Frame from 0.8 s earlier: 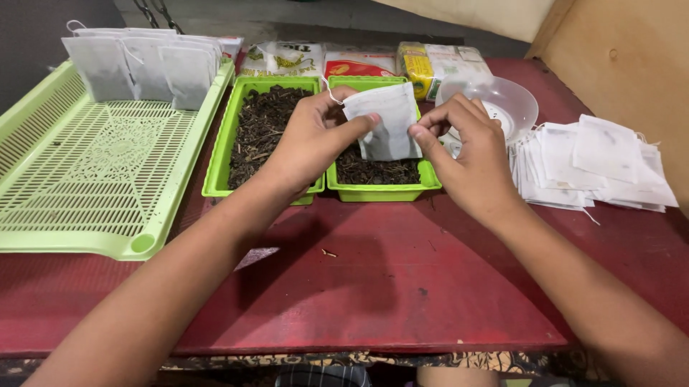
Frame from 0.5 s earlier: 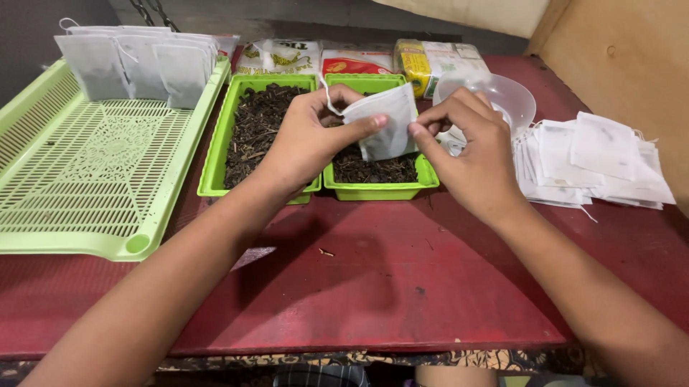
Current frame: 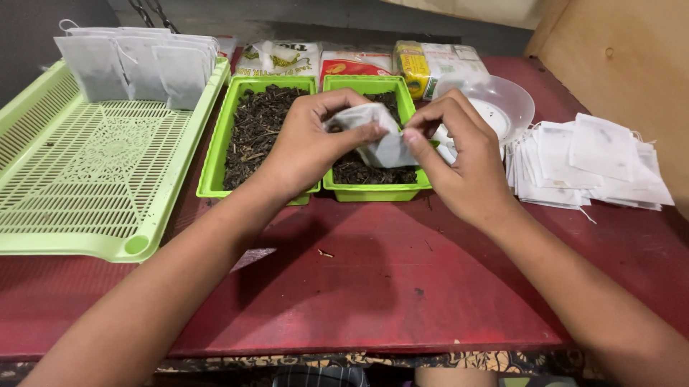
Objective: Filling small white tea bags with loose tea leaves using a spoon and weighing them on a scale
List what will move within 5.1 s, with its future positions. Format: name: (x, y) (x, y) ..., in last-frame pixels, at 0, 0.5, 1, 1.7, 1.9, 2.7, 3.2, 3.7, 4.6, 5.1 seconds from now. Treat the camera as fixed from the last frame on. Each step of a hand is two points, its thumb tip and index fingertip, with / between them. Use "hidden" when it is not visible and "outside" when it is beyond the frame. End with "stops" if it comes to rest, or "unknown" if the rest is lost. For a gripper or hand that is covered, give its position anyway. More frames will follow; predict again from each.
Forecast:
white drawstring tea bag: (379, 135) (385, 136) (382, 138) (391, 121) (392, 120) (396, 125) (384, 132) (393, 122) (393, 103) (402, 92)
left hand: (382, 128)/(378, 124) (386, 123)/(385, 121) (389, 129)/(374, 124) (383, 111)/(396, 108) (382, 108)/(394, 108) (389, 119)/(387, 118) (388, 126)/(374, 128) (392, 125)/(403, 118) (391, 141)/(394, 117) (396, 145)/(399, 121)
right hand: (408, 130)/(411, 129) (400, 136)/(410, 137) (406, 131)/(416, 135) (416, 121)/(430, 128) (418, 118)/(431, 129) (417, 121)/(426, 128) (410, 126)/(419, 126) (422, 118)/(433, 122) (405, 132)/(416, 123) (410, 125)/(422, 120)

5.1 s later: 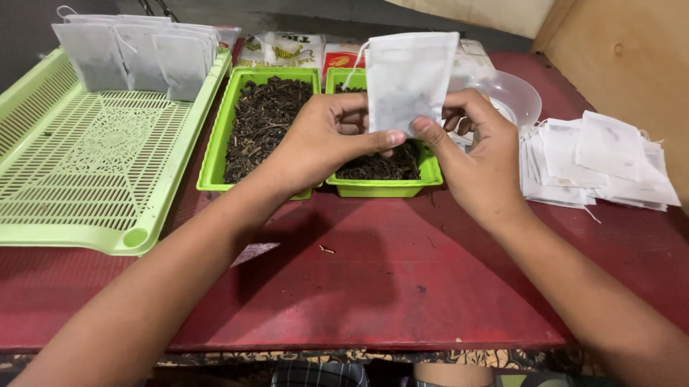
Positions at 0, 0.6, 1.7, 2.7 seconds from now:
white drawstring tea bag: (409, 85) (396, 81) (413, 102) (412, 115)
left hand: (402, 140)/(405, 115) (400, 132)/(404, 119) (405, 143)/(403, 108) (403, 133)/(408, 100)
right hand: (417, 119)/(429, 115) (415, 126)/(433, 138) (416, 121)/(410, 123) (419, 121)/(414, 96)

